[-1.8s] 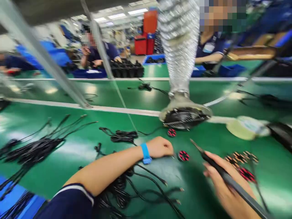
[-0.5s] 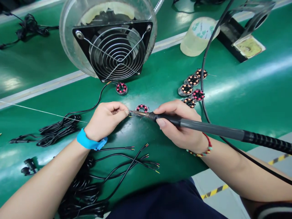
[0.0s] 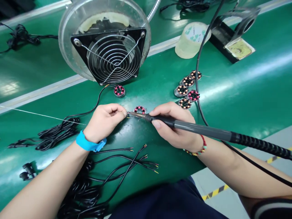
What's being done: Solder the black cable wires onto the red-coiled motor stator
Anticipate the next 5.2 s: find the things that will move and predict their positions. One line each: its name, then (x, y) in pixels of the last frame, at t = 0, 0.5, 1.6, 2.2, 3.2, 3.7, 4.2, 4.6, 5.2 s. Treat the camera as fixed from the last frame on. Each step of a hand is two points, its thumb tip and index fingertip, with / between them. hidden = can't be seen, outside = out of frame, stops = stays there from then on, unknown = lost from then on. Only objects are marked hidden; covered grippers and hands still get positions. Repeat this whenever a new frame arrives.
soldering iron: (185, 126) (181, 126) (150, 123) (148, 123) (149, 120) (189, 126) (187, 124) (183, 123) (151, 127)
bundled black cable: (55, 140) (55, 140) (44, 151) (38, 157) (53, 144) (59, 140) (63, 137) (63, 137) (57, 142)
left hand: (126, 113)/(126, 117) (127, 114)/(126, 118) (127, 117)/(123, 118) (127, 121)/(124, 123) (127, 119)/(128, 123) (129, 115)/(127, 120) (130, 114)/(127, 119) (130, 114)/(128, 120) (128, 115)/(128, 119)
right hand: (153, 120)/(150, 117) (151, 120)/(147, 113) (138, 119)/(131, 107) (135, 121)/(129, 109) (139, 117)/(130, 101) (157, 117)/(151, 112) (158, 119)/(153, 121) (155, 117)/(150, 113) (139, 119)/(129, 109)

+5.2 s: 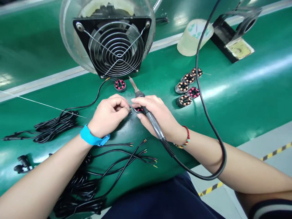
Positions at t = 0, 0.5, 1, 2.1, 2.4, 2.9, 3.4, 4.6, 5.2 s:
soldering iron: (152, 120) (149, 121) (155, 117) (156, 116) (196, 113) (196, 115) (180, 114) (148, 118) (148, 119)
bundled black cable: (55, 132) (47, 137) (47, 140) (54, 135) (59, 130) (62, 129) (61, 130) (56, 136) (55, 137)
left hand: (128, 108)/(128, 113) (130, 110)/(130, 114) (131, 113)/(130, 116) (128, 115)/(130, 117) (130, 114)/(130, 117) (131, 113)/(130, 117) (131, 114)/(131, 116) (130, 111)/(127, 114) (135, 112)/(133, 114)
right hand: (139, 113)/(130, 102) (136, 113)/(128, 105) (140, 112)/(134, 98) (143, 109)/(133, 96) (163, 109)/(158, 106) (165, 113)/(159, 114) (152, 112)/(148, 97) (141, 115)/(133, 99) (140, 112)/(131, 99)

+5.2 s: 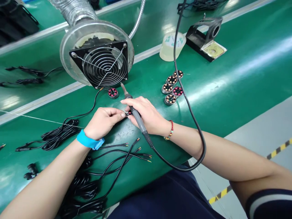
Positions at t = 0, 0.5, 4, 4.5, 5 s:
left hand: (127, 114)/(126, 117) (126, 114)/(125, 117) outside outside outside

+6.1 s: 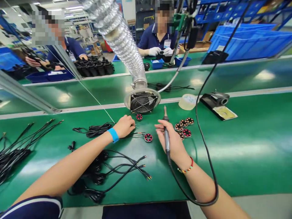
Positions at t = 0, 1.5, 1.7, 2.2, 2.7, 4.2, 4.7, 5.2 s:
soldering iron: (167, 139) (164, 144) (158, 139) (163, 125) (170, 134) hidden (171, 141) (170, 145)
red-coiled motor stator: (148, 138) (114, 118) (113, 114) (112, 104) (111, 97) stops
red-coiled motor stator: (139, 117) (115, 114) (114, 110) (112, 101) (110, 94) stops
bundled black cable: (98, 133) (89, 131) (92, 127) (100, 120) (106, 114) (68, 89) stops
bundled black cable: (99, 128) (87, 127) (91, 124) (98, 116) (104, 110) (68, 86) stops
left hand: (133, 125)/(133, 126) (122, 115)/(119, 112) unknown
right hand: (158, 131)/(157, 122) (156, 137)/(155, 122) (151, 135)/(153, 121) (155, 126)/(160, 115) (165, 127)/(163, 117) unknown

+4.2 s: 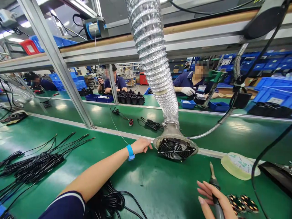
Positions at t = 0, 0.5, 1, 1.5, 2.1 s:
bundled black cable: (112, 196) (112, 196) (111, 199) (121, 170) (118, 168)
left hand: (152, 139)/(152, 148) (119, 177)/(122, 176) (99, 204)/(111, 187) (113, 171)/(120, 167) (145, 185)/(150, 180)

